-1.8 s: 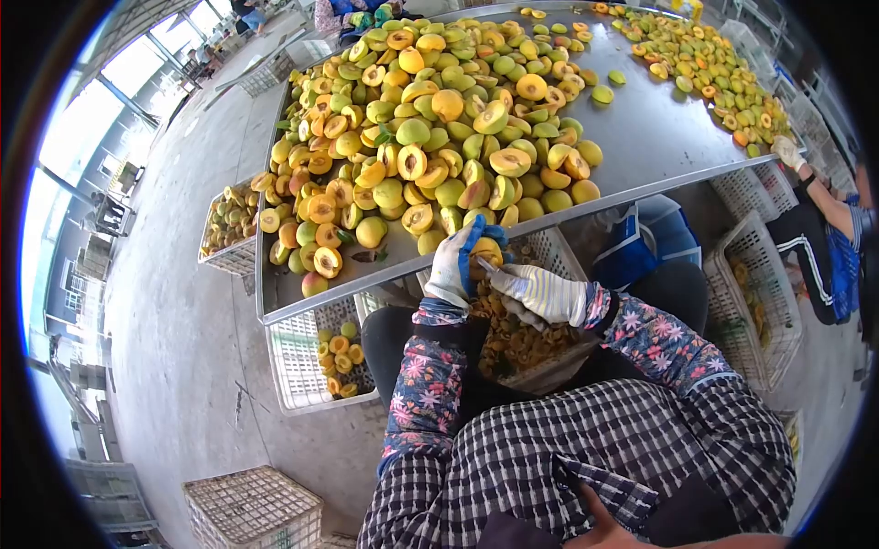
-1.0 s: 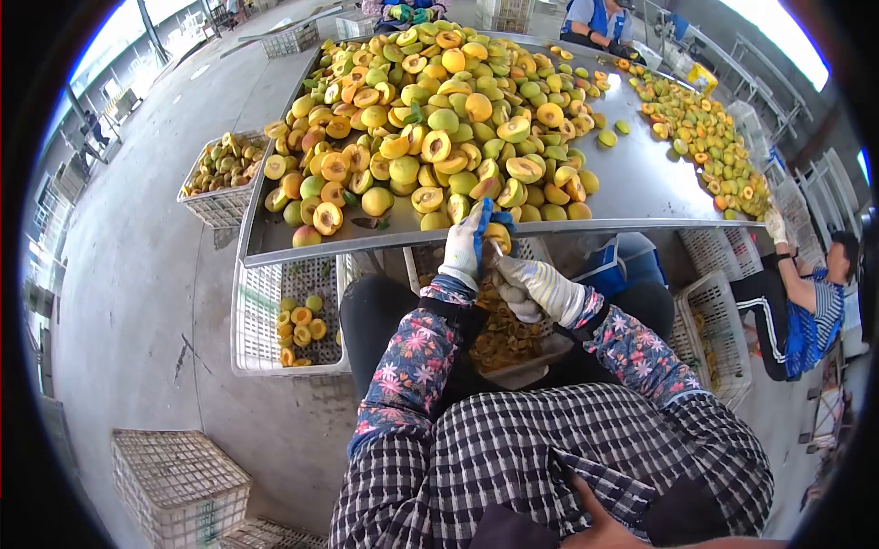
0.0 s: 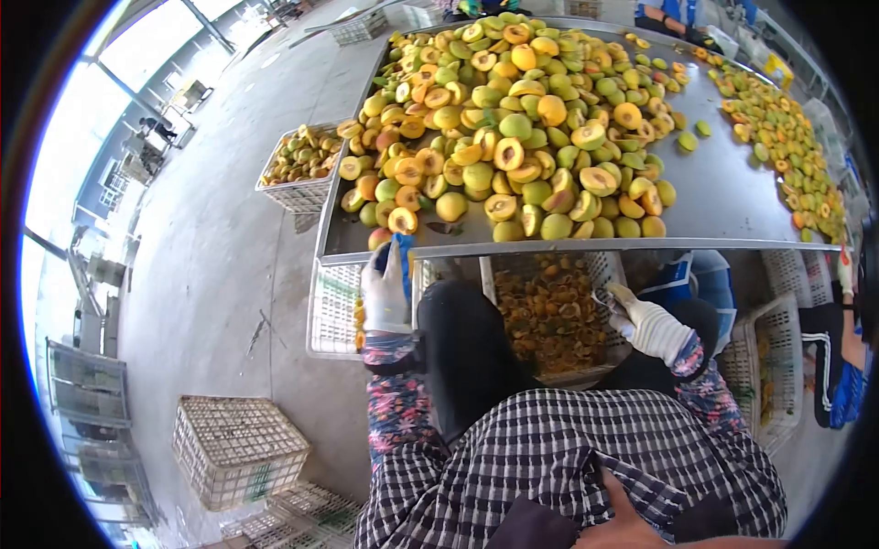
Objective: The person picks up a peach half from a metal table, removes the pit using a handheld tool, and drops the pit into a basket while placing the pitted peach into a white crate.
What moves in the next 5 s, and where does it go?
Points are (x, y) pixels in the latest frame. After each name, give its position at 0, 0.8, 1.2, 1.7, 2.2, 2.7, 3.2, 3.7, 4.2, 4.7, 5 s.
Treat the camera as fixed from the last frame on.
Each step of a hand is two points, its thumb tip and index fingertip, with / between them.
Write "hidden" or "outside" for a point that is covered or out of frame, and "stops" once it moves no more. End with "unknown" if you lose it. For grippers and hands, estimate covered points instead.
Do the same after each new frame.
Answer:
metal pitting tool: (603, 298) (574, 285) (560, 260) (556, 272) (567, 270) (562, 279) (562, 275) (563, 286) (564, 285) (568, 288) (570, 279)
orange-yellow peach half: hidden (441, 196) (544, 254) (550, 267) (560, 258) (556, 265) (557, 263) (557, 269) stops
left hand: (395, 242)/(405, 241) (441, 188)/(442, 177) (505, 221)/(545, 223) (518, 228)/(557, 243) (536, 239)/(557, 232) (528, 243)/(559, 244) (533, 248)/(556, 243) (533, 247)/(559, 250) (534, 247)/(562, 250) (551, 240)/(572, 260) (535, 235)/(572, 249)
right hand: (617, 319)/(612, 286) (586, 313)/(582, 285) (572, 290)/(579, 273) (566, 294)/(577, 283) (564, 289)/(566, 281) (560, 292)/(555, 298) (559, 290)/(566, 281) (559, 301)/(559, 307) (561, 298)/(559, 299) (562, 305)/(562, 304) (570, 290)/(573, 309)

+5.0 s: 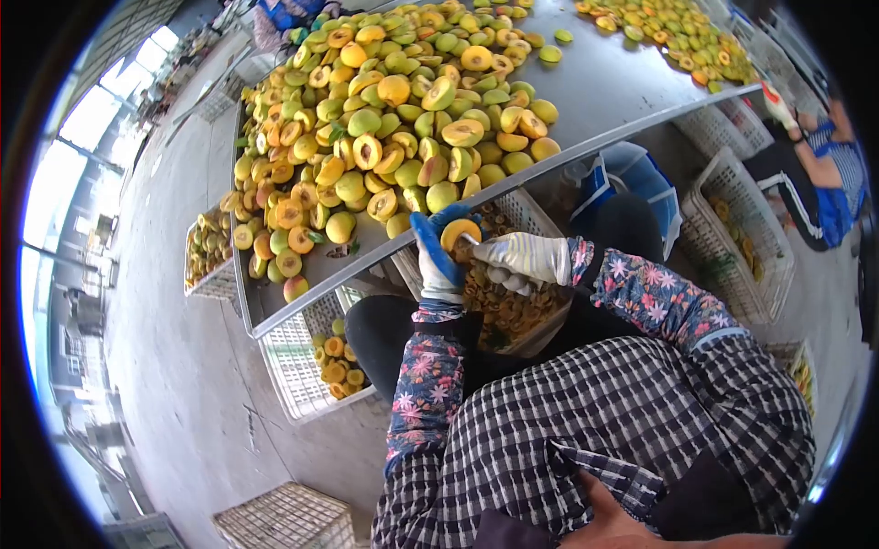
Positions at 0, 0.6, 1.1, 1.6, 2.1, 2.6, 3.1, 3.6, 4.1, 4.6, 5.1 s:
metal pitting tool: (468, 242) (474, 251) (480, 253) (502, 270) (499, 271) (478, 228) (450, 237) (452, 253) (458, 264) (462, 274) (468, 272)
orange-yellow peach half: (460, 237) (470, 242) (479, 242) hidden hidden hidden hidden hidden hidden hidden hidden
pale yellow peach half: (382, 205) (382, 205) (382, 205) (382, 205) (393, 211) (409, 219) (438, 236) (443, 245) (450, 255) (460, 263) (466, 259)
left hand: (414, 216)/(460, 210) (444, 209)/(475, 224) (455, 207)/(480, 224) (300, 275)/(301, 268) (389, 197)/(365, 207) (372, 211)/(388, 193) (440, 228)/(432, 214) (437, 234)/(439, 227) (407, 230)/(448, 233) (430, 221)/(467, 243) (431, 222)/(473, 239)
right hand: (472, 253)/(487, 269) (476, 265)/(483, 273) (483, 268)/(495, 290) (522, 280)/(509, 257) (518, 285)/(504, 261) (492, 251)/(493, 237) (465, 262)/(476, 242) (471, 275)/(475, 254) (477, 287)/(480, 270) (472, 295)/(472, 285) (472, 289)/(481, 304)

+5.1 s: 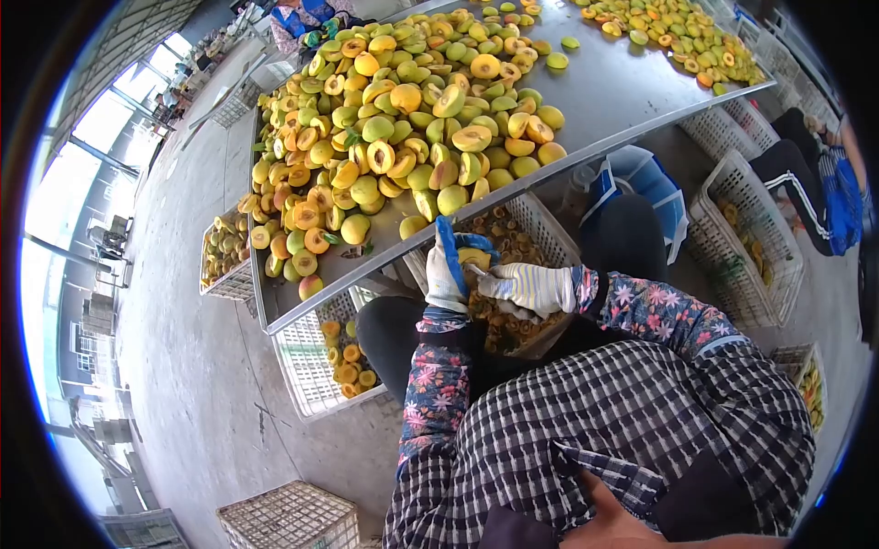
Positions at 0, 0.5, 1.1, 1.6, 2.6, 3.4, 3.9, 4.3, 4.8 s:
metal pitting tool: (475, 270) (479, 270) (511, 262) (525, 270) (470, 248) (473, 261) (480, 267) (485, 271) (476, 258)
yellow-green peach half: (413, 228) (413, 228) (413, 228) (425, 232) (457, 244) (464, 250) (473, 254) (479, 260) (469, 254)
left hand: (440, 223)/(481, 239) (432, 220)/(468, 234) (384, 220)/(366, 216) (395, 204)/(387, 203) (432, 232)/(457, 220) (433, 227)/(464, 230) (461, 227)/(476, 231) (451, 222)/(489, 243) (434, 225)/(473, 232)
right hand: (478, 286)/(487, 301) (487, 286)/(489, 298) (530, 280)/(518, 248) (530, 283)/(519, 255) (488, 271)/(491, 250) (481, 285)/(487, 275) (496, 289)/(494, 278) (502, 288)/(501, 276) (480, 271)/(490, 289)

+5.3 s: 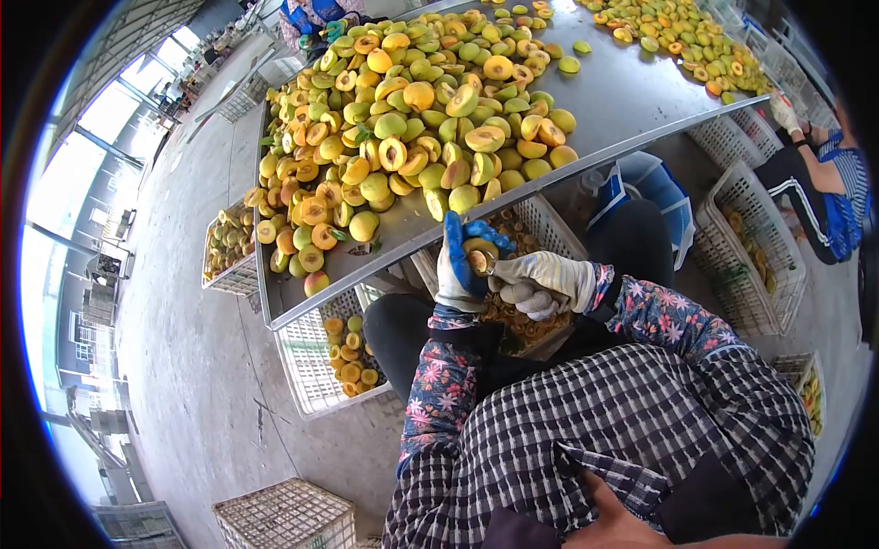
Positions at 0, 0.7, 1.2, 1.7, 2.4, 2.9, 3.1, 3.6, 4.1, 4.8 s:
metal pitting tool: (481, 264) (521, 264) (512, 263) (494, 265) (497, 240) (501, 241) (504, 248) (490, 274) (506, 256) (481, 211)
left hand: (449, 216)/(485, 226) (308, 286)/(287, 288) (314, 212)/(292, 212) (290, 195)/(291, 191) (270, 177)/(257, 183) (291, 162)/(267, 160) (303, 179)/(295, 175) (345, 192)/(336, 182) (433, 204)/(407, 218) (405, 213)/(439, 195)
right hand: (499, 263)/(499, 290) (537, 280)/(538, 264) (525, 281)/(527, 261) (506, 275)/(504, 268) (497, 248)/(498, 241) (506, 251)/(506, 244) (515, 262)/(514, 252) (505, 289)/(508, 277) (521, 279)/(519, 263) (498, 227)/(494, 236)

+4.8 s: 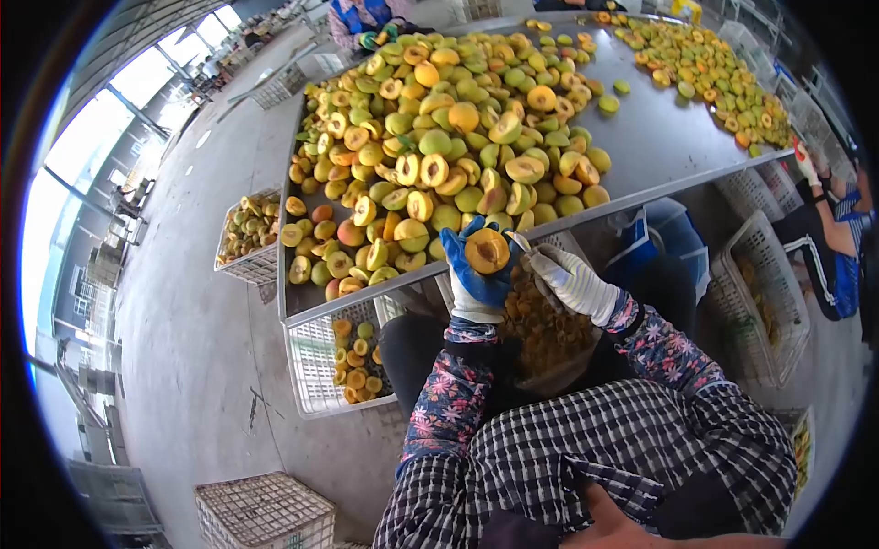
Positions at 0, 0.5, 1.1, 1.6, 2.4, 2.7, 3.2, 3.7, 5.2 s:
metal pitting tool: (519, 243) (526, 240) (533, 232) (525, 253) (512, 260) (512, 257) (512, 262) (513, 272) (528, 289)
orange peach half: (486, 251) (492, 254) (524, 259) (516, 266) (501, 260) (503, 258) (507, 259) (510, 262) (522, 264)
left hand: (444, 233)/(478, 221) (499, 244)/(484, 222) (512, 244)/(523, 223) (518, 261)/(517, 236) (467, 238)/(496, 233) (471, 239)/(493, 234) (483, 243)/(502, 236) (483, 235)/(508, 239) (515, 238)/(524, 233)
right hand: (534, 261)/(527, 268) (530, 268)/(530, 237) (526, 264)/(529, 243) (531, 272)/(535, 256) (522, 281)/(536, 268) (520, 280)/(532, 269) (520, 285)/(529, 274) (518, 291)/(521, 280) (545, 286)/(541, 317)

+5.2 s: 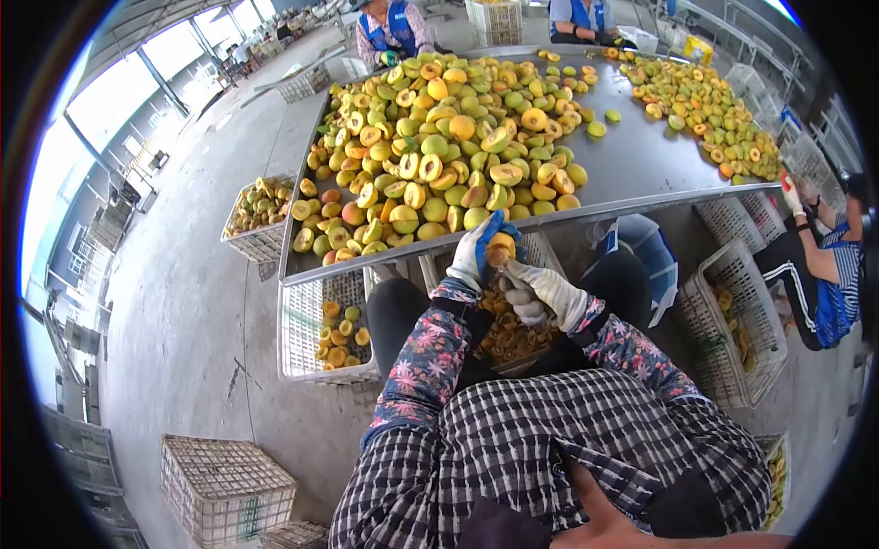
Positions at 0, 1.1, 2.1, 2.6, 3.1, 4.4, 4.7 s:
metal pitting tool: (500, 261) (516, 272) (499, 265) (497, 270) (497, 273) (519, 271) (536, 287)
orange-yellow peach half: hidden (375, 221) (492, 257) (494, 257) (500, 262) hidden hidden
left hand: (495, 223)/(505, 222) (388, 221)/(369, 214) (463, 239)/(488, 234) (465, 233)/(497, 241) (478, 228)/(507, 248) (460, 239)/(463, 242) (360, 227)/(344, 223)
right hand: (515, 259)/(510, 288) (524, 292)/(520, 271) (508, 284)/(515, 273) (501, 288)/(503, 291) (500, 282)/(505, 300) (533, 280)/(530, 303) (546, 304)/(541, 274)

